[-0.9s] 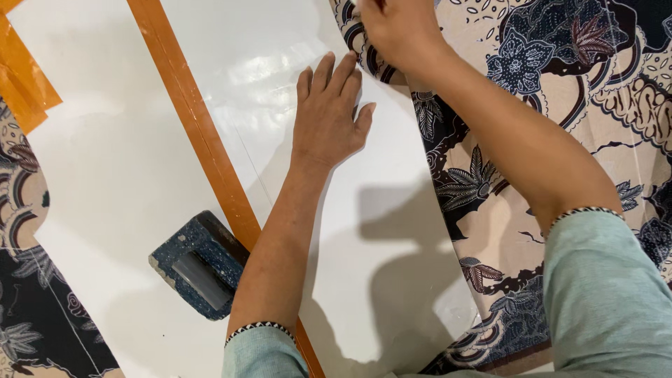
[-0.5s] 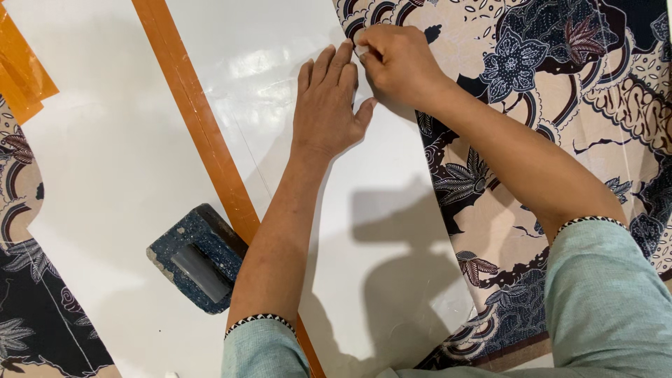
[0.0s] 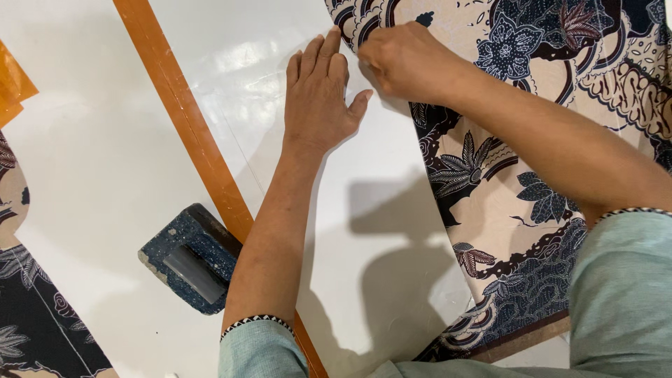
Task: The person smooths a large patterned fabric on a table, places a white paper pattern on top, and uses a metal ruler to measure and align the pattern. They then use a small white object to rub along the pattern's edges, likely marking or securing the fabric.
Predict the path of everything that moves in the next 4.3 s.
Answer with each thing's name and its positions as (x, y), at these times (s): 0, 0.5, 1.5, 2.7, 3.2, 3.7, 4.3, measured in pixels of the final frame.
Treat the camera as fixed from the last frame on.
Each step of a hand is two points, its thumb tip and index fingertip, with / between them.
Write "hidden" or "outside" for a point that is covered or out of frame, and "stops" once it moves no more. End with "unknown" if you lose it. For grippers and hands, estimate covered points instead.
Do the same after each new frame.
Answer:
left hand: (366, 94)/(341, 78) (360, 93)/(336, 73) (143, 201)/(112, 190) (131, 197)/(95, 175) (123, 199)/(93, 184) (126, 196)/(96, 181) (139, 209)/(112, 197)
right hand: (374, 68)/(376, 65) (465, 84)/(451, 71) (195, 244)/(186, 242) (83, 184)/(64, 181) (89, 143)/(88, 146) (79, 137)/(69, 142) (300, 374)/(294, 368)

